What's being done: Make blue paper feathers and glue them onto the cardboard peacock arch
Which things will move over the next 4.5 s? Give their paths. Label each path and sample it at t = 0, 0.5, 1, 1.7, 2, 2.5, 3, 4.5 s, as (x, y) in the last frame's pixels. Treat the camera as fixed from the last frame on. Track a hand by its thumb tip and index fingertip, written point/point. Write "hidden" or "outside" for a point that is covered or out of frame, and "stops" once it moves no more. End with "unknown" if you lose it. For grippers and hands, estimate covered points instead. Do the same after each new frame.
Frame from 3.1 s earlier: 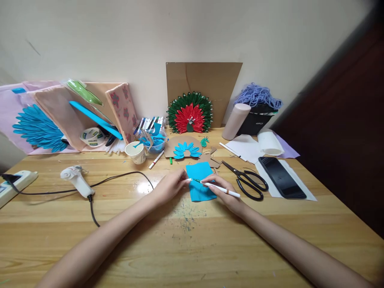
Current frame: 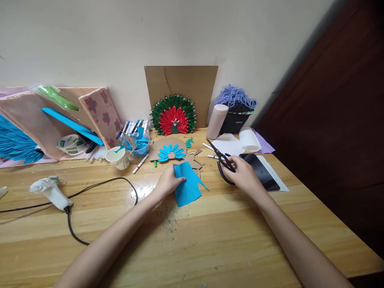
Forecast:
black scissors: (220, 157) (225, 161) (231, 161) (208, 180) stops
blue paper sheet: (187, 184) (202, 168) (195, 148) (191, 146) (191, 146) (191, 146) (191, 143) (194, 147)
left hand: (186, 178)/(180, 167) (204, 162)/(205, 160) (203, 160)/(197, 157) (198, 158)/(195, 156) (198, 158)/(195, 156) (199, 157)/(195, 157) (198, 155)/(194, 155) (200, 159)/(195, 155)
right hand: (221, 166)/(225, 166) (210, 167)/(219, 168) (229, 158)/(216, 167) (220, 181)/(198, 195) (220, 183)/(202, 196) (228, 183)/(201, 197) (228, 183)/(201, 197) (217, 187)/(204, 196)

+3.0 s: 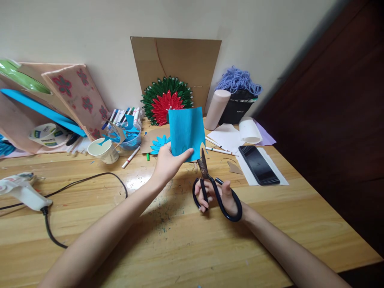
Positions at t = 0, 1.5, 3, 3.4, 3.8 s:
blue paper sheet: (186, 134) (190, 139) (191, 142) (192, 141) (198, 141)
left hand: (194, 149)/(190, 148) (197, 153)/(191, 148) (199, 157)/(191, 149) (198, 155)/(190, 147) (196, 152)/(186, 147)
right hand: (229, 181)/(197, 194) (216, 186)/(201, 193) (222, 185)/(201, 193) (212, 186)/(203, 192) (216, 185)/(203, 193)

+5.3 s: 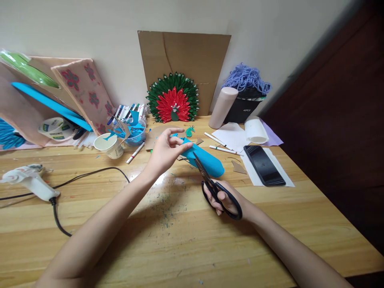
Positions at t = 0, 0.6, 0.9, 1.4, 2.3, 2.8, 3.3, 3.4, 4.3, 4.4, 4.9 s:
black scissors: (208, 178) (210, 177) (208, 177) (208, 178) (210, 179) (210, 179) (210, 180) (210, 180) (211, 177) (213, 175) (216, 168)
blue paper sheet: (203, 158) (200, 160) (202, 159) (201, 159) (196, 165) (196, 167) (195, 170) (196, 170) (193, 185) (193, 189) (193, 189)
small blue paper feather: hidden hidden hidden hidden hidden hidden hidden hidden (182, 178) (174, 182) (161, 175)
left hand: (194, 143)/(185, 132) (196, 150)/(189, 135) (196, 154)/(192, 139) (194, 155)/(193, 138) (194, 153)/(191, 143) (194, 154)/(190, 142) (196, 158)/(193, 142) (196, 158)/(193, 142) (186, 171)/(193, 152) (178, 172)/(187, 158) (176, 157)/(176, 155)
right hand: (221, 196)/(211, 198) (234, 190)/(208, 198) (228, 190)/(208, 198) (232, 193)/(209, 200) (232, 193)/(210, 199) (225, 196)/(211, 199) (230, 199)/(210, 200) (230, 198)/(210, 199) (230, 192)/(210, 198) (233, 188)/(210, 195) (234, 182)/(212, 189)

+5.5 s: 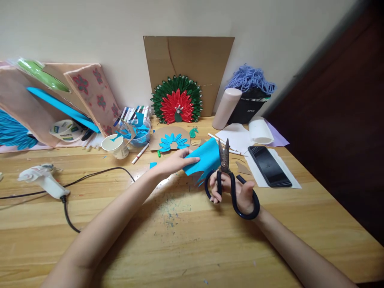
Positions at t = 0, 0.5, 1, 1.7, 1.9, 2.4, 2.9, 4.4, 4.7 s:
black scissors: (225, 167) (225, 169) (212, 180) stops
blue paper sheet: (204, 158) (206, 160) (184, 136) (190, 142) (190, 142) (195, 145) (193, 145) (212, 146) (211, 152)
left hand: (202, 158)/(199, 160) (213, 168)/(210, 169) (196, 141)/(192, 141) (201, 149)/(198, 149) (200, 147)/(196, 150) (203, 150)/(200, 152) (199, 147)/(197, 154) (202, 157)/(195, 160) (199, 156)/(193, 154)
right hand: (257, 184)/(213, 186) (226, 177)/(213, 188) (235, 190)/(207, 203) (228, 193)/(211, 201) (224, 194)/(212, 201) (229, 191)/(210, 201) stops

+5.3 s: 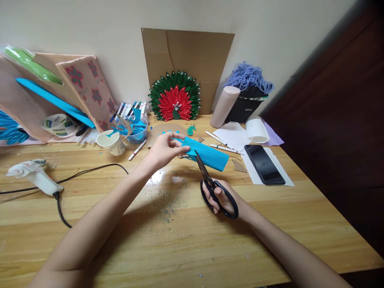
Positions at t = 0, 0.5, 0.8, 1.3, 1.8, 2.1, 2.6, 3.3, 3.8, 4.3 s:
black scissors: (206, 176) (206, 175) (206, 177) (206, 177) (206, 177) (206, 177) (206, 177) (206, 178) (216, 169) hidden
blue paper sheet: (205, 154) (207, 159) (205, 161) (206, 164) (204, 164) (205, 166) (201, 166) (201, 170) (197, 175) (202, 179)
small blue paper feather: hidden hidden hidden hidden hidden hidden hidden (194, 161) (160, 170) (158, 170)
left hand: (190, 147)/(186, 139) (192, 152)/(189, 141) (191, 148)/(187, 139) (193, 153)/(189, 143) (191, 152)/(188, 141) (194, 156)/(191, 145) (194, 153)/(191, 143) (196, 156)/(194, 145) (164, 162)/(165, 158) (198, 154)/(193, 156)
right hand: (218, 190)/(207, 197) (219, 189)/(205, 197) (217, 190)/(209, 198) (222, 188)/(205, 198) (221, 191)/(206, 199) (221, 189)/(205, 198) (219, 189)/(207, 198) (214, 188)/(205, 197) (231, 176)/(212, 187) unknown

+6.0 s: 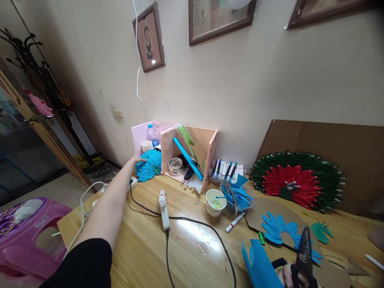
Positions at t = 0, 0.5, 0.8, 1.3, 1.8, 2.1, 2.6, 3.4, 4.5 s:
black scissors: hidden hidden hidden (303, 276) outside outside outside outside outside
blue paper sheet: hidden hidden hidden outside (334, 274) outside (342, 255) (295, 195) (306, 208)
large blue paper peacock fan: hidden (149, 149) (157, 154) stops

